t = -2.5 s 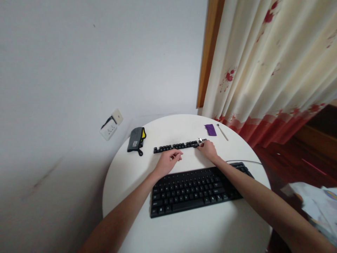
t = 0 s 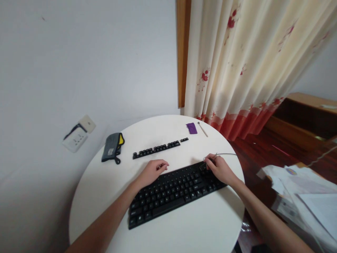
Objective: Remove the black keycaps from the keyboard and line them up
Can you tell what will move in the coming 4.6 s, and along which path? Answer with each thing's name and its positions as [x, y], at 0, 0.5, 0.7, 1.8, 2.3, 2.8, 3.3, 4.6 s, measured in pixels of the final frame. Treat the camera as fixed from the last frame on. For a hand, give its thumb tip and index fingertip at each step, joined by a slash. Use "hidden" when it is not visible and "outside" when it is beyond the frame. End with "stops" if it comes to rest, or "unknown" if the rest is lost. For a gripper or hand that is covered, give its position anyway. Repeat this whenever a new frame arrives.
wire keycap puller: [211, 161] [210, 161] [210, 160] [181, 159] [174, 165] [190, 143] [189, 142] [206, 139]
small black keycap: hidden hidden hidden [169, 165] [168, 166] [185, 146] [185, 145] [181, 143]
left hand: [168, 166]/[170, 168] [168, 166]/[170, 168] [168, 166]/[170, 168] [169, 166]/[171, 163] [171, 169]/[168, 165] [158, 157]/[163, 163] [159, 157]/[163, 164] [161, 159]/[164, 166]
right hand: [207, 159]/[205, 164] [205, 159]/[204, 166] [207, 157]/[206, 165] [175, 156]/[171, 161] [172, 168]/[167, 167] [187, 148]/[187, 146] [187, 147]/[188, 147] [205, 134]/[199, 138]

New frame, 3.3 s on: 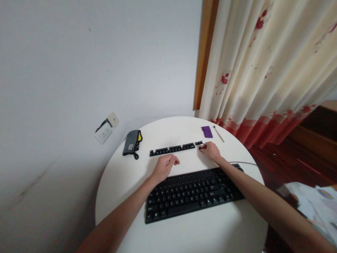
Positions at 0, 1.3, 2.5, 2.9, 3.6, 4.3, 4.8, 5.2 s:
wire keycap puller: [204, 145] [225, 143] [233, 165] [208, 157] [195, 163] [200, 162] [193, 167] [209, 145]
small black keycap: hidden hidden hidden [197, 164] [185, 166] [187, 167] [186, 167] [205, 149]
left hand: [177, 157]/[179, 164] [179, 158]/[180, 166] [180, 160]/[181, 167] [185, 166]/[186, 162] [185, 168]/[188, 167] [187, 169]/[189, 166] [187, 169]/[184, 162] [177, 156]/[180, 160]
right hand: [202, 150]/[203, 149] [225, 138]/[217, 142] [229, 161]/[227, 169] [202, 155]/[201, 161] [189, 161]/[185, 163] [195, 159]/[191, 164] [187, 170]/[185, 169] [206, 150]/[206, 149]

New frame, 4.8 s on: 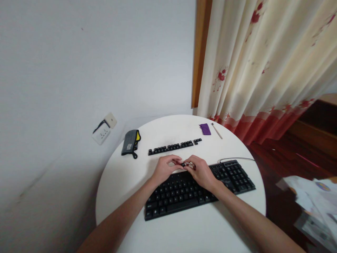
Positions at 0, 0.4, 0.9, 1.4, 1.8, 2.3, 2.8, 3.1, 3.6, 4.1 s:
wire keycap puller: [190, 164] [207, 143] [206, 141] [203, 140] [208, 137] [234, 152] [229, 165] [234, 162] [215, 156] [194, 158]
small black keycap: [183, 164] [203, 146] [200, 143] stops
small black keycap: hidden hidden hidden hidden hidden hidden hidden hidden [201, 162] [181, 162]
left hand: [184, 167]/[182, 160] [174, 154]/[178, 158] [174, 155]/[177, 160] [175, 156]/[178, 162] [175, 156]/[178, 163] [177, 157]/[179, 162] [177, 157]/[179, 162] [177, 157]/[179, 162] [182, 163]/[184, 160] [184, 165]/[184, 162]
right hand: [184, 168]/[182, 167] [203, 147]/[204, 146] [203, 145]/[203, 143] [201, 145]/[201, 143] [205, 140]/[204, 141] [229, 152]/[226, 157] [223, 164]/[221, 166] [228, 159]/[226, 167] [209, 151]/[205, 158] [188, 156]/[183, 160]

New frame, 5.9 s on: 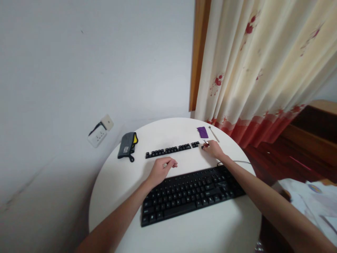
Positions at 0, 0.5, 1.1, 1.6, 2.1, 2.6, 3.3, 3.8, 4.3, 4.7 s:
wire keycap puller: [206, 144] [205, 143] [203, 142] [228, 142] [238, 163] [236, 163] [200, 156] [192, 164] [193, 164] [197, 163]
small black keycap: hidden hidden hidden hidden hidden hidden [187, 161] [180, 166] stops
left hand: [175, 160]/[177, 166] [175, 160]/[177, 167] [175, 161]/[178, 167] [176, 160]/[178, 167] [177, 161]/[178, 167] [177, 161]/[178, 166] [180, 166]/[181, 158] [181, 168]/[182, 165] [182, 169]/[185, 167] [181, 168]/[185, 164]
right hand: [204, 148]/[204, 147] [203, 147]/[203, 147] [202, 147]/[202, 146] [229, 137]/[222, 138] [233, 160]/[230, 166] [231, 161]/[230, 169] [194, 155]/[191, 162] [187, 162]/[181, 163] [188, 162]/[183, 163] [191, 160]/[186, 164]

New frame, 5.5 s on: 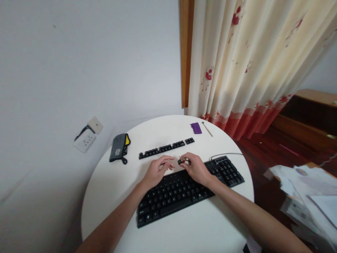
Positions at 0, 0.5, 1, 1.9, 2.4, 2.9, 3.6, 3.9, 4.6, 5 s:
wire keycap puller: [185, 161] [202, 136] [200, 135] [234, 148] [229, 156] [231, 156] [211, 152] [186, 156] [188, 160] [189, 160]
small black keycap: [180, 162] [199, 140] stops
small black keycap: hidden hidden hidden hidden hidden hidden [198, 161] [173, 164] [177, 166] [177, 165]
left hand: [171, 162]/[174, 160] [168, 159]/[171, 164] [168, 159]/[172, 165] [169, 160]/[173, 165] [170, 159]/[173, 165] [170, 160]/[173, 165] [175, 165]/[176, 162] [175, 168]/[176, 161] [177, 167]/[180, 165] [177, 167]/[180, 164]
right hand: [182, 163]/[180, 162] [201, 142]/[199, 140] [199, 141]/[197, 139] [227, 148]/[225, 153] [224, 155]/[223, 161] [225, 155]/[224, 161] [204, 150]/[202, 158] [179, 154]/[177, 163] [181, 158]/[177, 161] [183, 157]/[179, 161]

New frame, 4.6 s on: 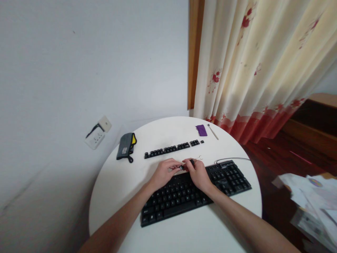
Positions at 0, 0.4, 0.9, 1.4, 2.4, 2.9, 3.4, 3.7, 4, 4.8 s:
wire keycap puller: [192, 162] [194, 162] [186, 165] [201, 147] [209, 138] [209, 138] [209, 139] [212, 136] [229, 141] [240, 160]
small black keycap: [181, 167] [181, 166] [181, 165] [196, 150] [206, 141] stops
left hand: [182, 169]/[184, 166] [181, 168]/[184, 166] [180, 168]/[181, 165] [175, 162]/[177, 167] stops
right hand: [185, 159]/[181, 163] [188, 159]/[183, 163] [185, 166]/[178, 162] [196, 153]/[196, 150] [207, 142]/[207, 141] [207, 142]/[207, 141] [206, 142]/[207, 142] [208, 138]/[208, 138] [231, 133]/[222, 138] [233, 158]/[233, 164]

